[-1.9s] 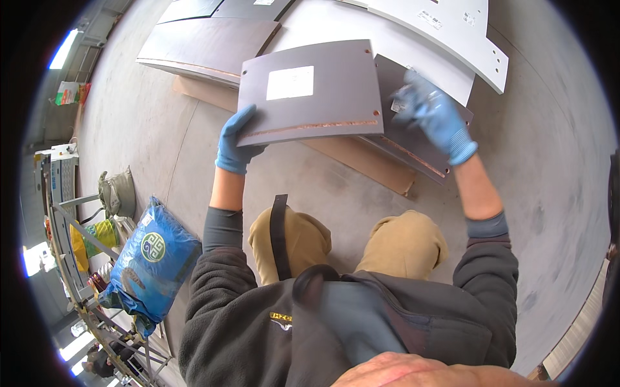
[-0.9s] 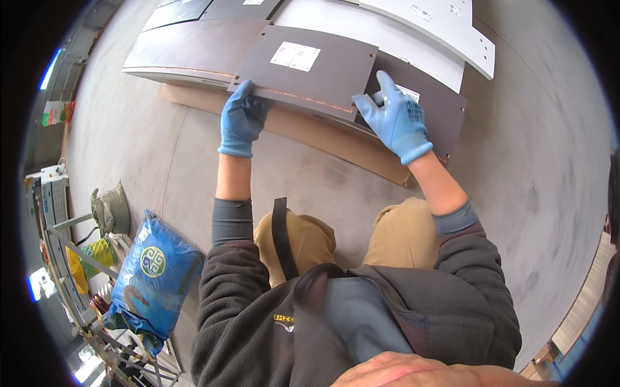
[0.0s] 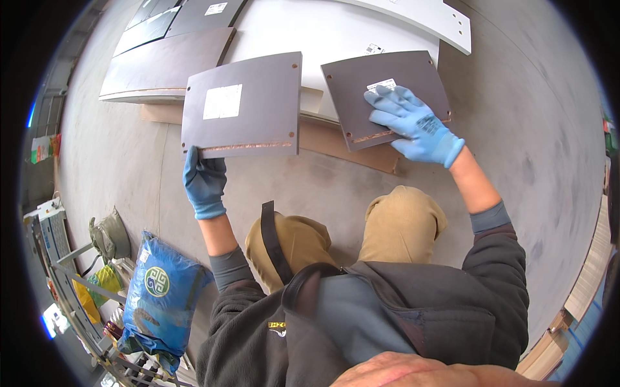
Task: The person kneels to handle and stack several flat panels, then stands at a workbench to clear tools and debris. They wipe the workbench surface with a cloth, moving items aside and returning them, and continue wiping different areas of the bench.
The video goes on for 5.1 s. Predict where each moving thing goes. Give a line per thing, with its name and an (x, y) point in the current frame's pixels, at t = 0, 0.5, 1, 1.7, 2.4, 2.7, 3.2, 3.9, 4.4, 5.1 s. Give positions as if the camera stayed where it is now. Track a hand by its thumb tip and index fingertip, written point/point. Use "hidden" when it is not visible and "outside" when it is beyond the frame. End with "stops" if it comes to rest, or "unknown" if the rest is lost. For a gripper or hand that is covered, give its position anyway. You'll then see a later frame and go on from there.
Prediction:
dark grey panel with label: (242, 104) (244, 104) (248, 108) (253, 107) (256, 105) (253, 106) (255, 106) (276, 93) (283, 77) (283, 75)
dark grey panel with label: (384, 99) (384, 97) (395, 92) (395, 87) stops
left hand: (191, 153)/(194, 140) (192, 154)/(194, 142) (193, 155)/(198, 143) (198, 154)/(203, 140) (200, 152)/(204, 138) (196, 152)/(200, 144) (197, 151)/(201, 141) (208, 134)/(212, 123) (222, 101)/(226, 98) (237, 88)/(239, 110)
right hand: (397, 133)/(378, 116) (398, 109)/(411, 72) (380, 141)/(385, 100) (390, 141)/(386, 104) (388, 138)/(384, 103) (409, 137)/(436, 100) (402, 142)/(426, 115) (421, 139)/(448, 102) (331, 138)/(343, 90) (328, 123)/(324, 92)

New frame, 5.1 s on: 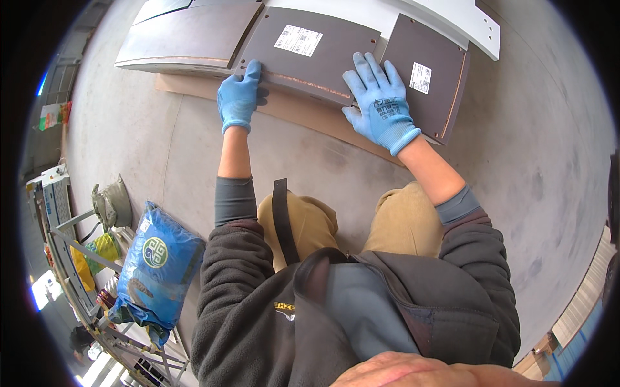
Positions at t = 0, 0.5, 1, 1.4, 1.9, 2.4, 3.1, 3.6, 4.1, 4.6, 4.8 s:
dark grey panel with label: (309, 53) (311, 51) (310, 51) (310, 51) (311, 50) (320, 50) (321, 51) (321, 50) (325, 40) stops
white drilled panel with label: (451, 15) (451, 15) (451, 15) (451, 15) (451, 15) (451, 15) (451, 15) (451, 15) (451, 15) (451, 15) outside
left hand: (260, 61)/(259, 84) (262, 59)/(253, 85) (240, 66)/(245, 74) (288, 86)/(267, 55) (320, 92)/(313, 50) (328, 92)/(323, 51) (331, 93)/(325, 51) (330, 92)/(324, 51) (328, 95)/(323, 51) (324, 95)/(320, 51) (325, 83)/(315, 43)
right hand: (350, 106)/(349, 75) (353, 99)/(352, 68) (346, 106)/(352, 70) (354, 106)/(369, 59) (364, 107)/(386, 62) (366, 106)/(386, 61) (369, 105)/(382, 64) (370, 103)/(384, 64) (364, 105)/(383, 66) (392, 70)/(429, 33) (484, 38)/(511, 52)

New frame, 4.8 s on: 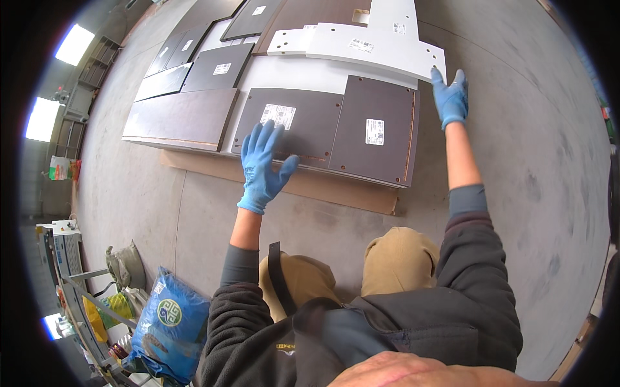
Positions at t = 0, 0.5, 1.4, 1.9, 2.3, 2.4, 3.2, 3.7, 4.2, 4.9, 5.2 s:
white drilled panel with label: (373, 48) (378, 45) (269, 183) (266, 174) (259, 169) (257, 156) (249, 114) (136, 239) hidden hidden hidden
long plain white panel: (294, 42) (294, 42) (294, 42) (341, 29) (397, 58) (383, 75) (330, 85) (193, 201) hidden hidden hidden
left hand: (295, 156)/(280, 124) (296, 115)/(292, 99) (245, 208)/(252, 185) (257, 196)/(265, 180) (251, 184)/(259, 168) (243, 165)/(260, 151) (259, 135)/(271, 128) (176, 236)/(222, 221) unknown
right hand: (430, 70)/(461, 71) (434, 64)/(426, 64) (375, 61)/(374, 41) (373, 41)/(377, 30) (407, 34)/(392, 34) (401, 61)/(390, 60) (393, 109)/(391, 123) (277, 243)/(287, 226) unknown

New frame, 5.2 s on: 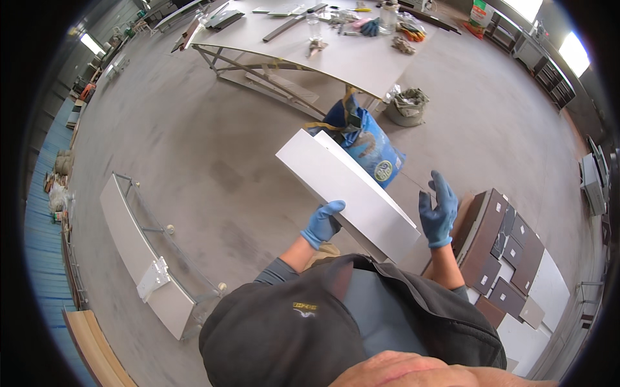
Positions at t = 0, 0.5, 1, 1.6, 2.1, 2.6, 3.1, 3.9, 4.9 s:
white drilled panel with label: (358, 172) (282, 112) (236, 66) (233, 41) (243, 28) (229, 14) (221, 16) (221, 24) (221, 24)
long plain white panel: (345, 196) (275, 134) (231, 79) (225, 50) (233, 34) (224, 19) (219, 16) stops
long brown strip with label: (291, 23) (291, 23) (291, 23) (291, 23) (292, 22) (303, 26) (289, 22) (240, 13) (184, 39)
left hand: (339, 205)/(348, 198) (267, 142)/(278, 137) (225, 81)/(233, 82) (220, 52)/(227, 54) (227, 32)/(232, 34) (220, 19)/(222, 20) (219, 13)/(222, 14) (220, 9)/(224, 10) (184, 37)/(184, 38)
right hand: (421, 193)/(432, 174) (299, 140)/(304, 143) (241, 71)/(248, 80) (231, 44)/(237, 52) (277, 32)/(294, 28) (288, 36)/(302, 31) (267, 33)/(278, 29) (228, 24)/(234, 16) (190, 35)/(194, 32)

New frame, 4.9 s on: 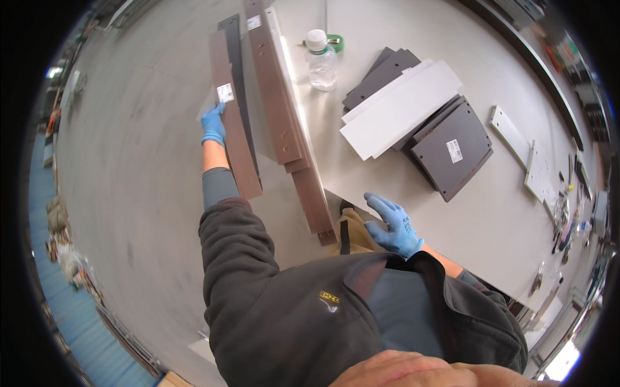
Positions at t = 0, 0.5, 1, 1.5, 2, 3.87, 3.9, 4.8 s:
eyeglasses: hidden hidden hidden (560, 208) (560, 208) (548, 259) (549, 259) (564, 269)
left hand: (222, 102)/(219, 100) (223, 105)/(216, 103) (200, 94)/(193, 93) (356, 150)/(342, 129) (431, 185)/(424, 166) (554, 245)/(550, 247) (555, 245)/(551, 248) (563, 231)/(560, 224)
right hand: (369, 225)/(371, 199) (369, 221)/(372, 200) (457, 199)/(454, 192) (527, 177)/(521, 179) (524, 176)/(521, 176) (544, 269)/(544, 264) (545, 271)/(546, 267) (565, 278)/(563, 272)

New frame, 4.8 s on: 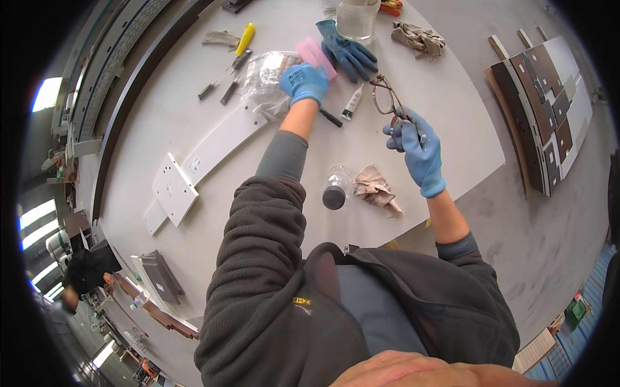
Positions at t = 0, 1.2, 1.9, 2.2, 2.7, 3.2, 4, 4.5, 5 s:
eyeglasses: (390, 104) (271, 190) (273, 196) (266, 201) (263, 224) (262, 227) (262, 227) (262, 227) hidden
pink glasses case: (316, 58) (262, 195) (263, 204) (260, 211) (260, 229) stops
clear bottle with black cap: (336, 187) (336, 187) (336, 187) (336, 187) (340, 175) (428, 61) (419, 47) stops
clear plastic bag of hardware: (268, 79) (268, 79) (268, 79) (268, 79) (268, 79) (268, 79) (273, 80) (288, 82) (282, 79)
small white tube: (353, 102) (353, 102) (353, 102) (353, 102) (353, 102) (353, 102) (353, 102) (312, 100) hidden
left hand: (320, 68)/(308, 73) (238, 171)/(243, 164) (270, 227)/(240, 182) (269, 225)/(245, 199) (267, 240)/(244, 223) (260, 233)/(229, 220) (253, 88)/(247, 92) (272, 82)/(263, 90) (279, 93)/(276, 104)
right hand: (405, 121)/(394, 111) (281, 191)/(264, 162) (280, 166)/(284, 136) (296, 207)/(293, 165) (332, 187)/(338, 157) (413, 62)/(433, 48) (368, 105)/(358, 96) (321, 106)/(322, 101) (284, 88)/(286, 80)

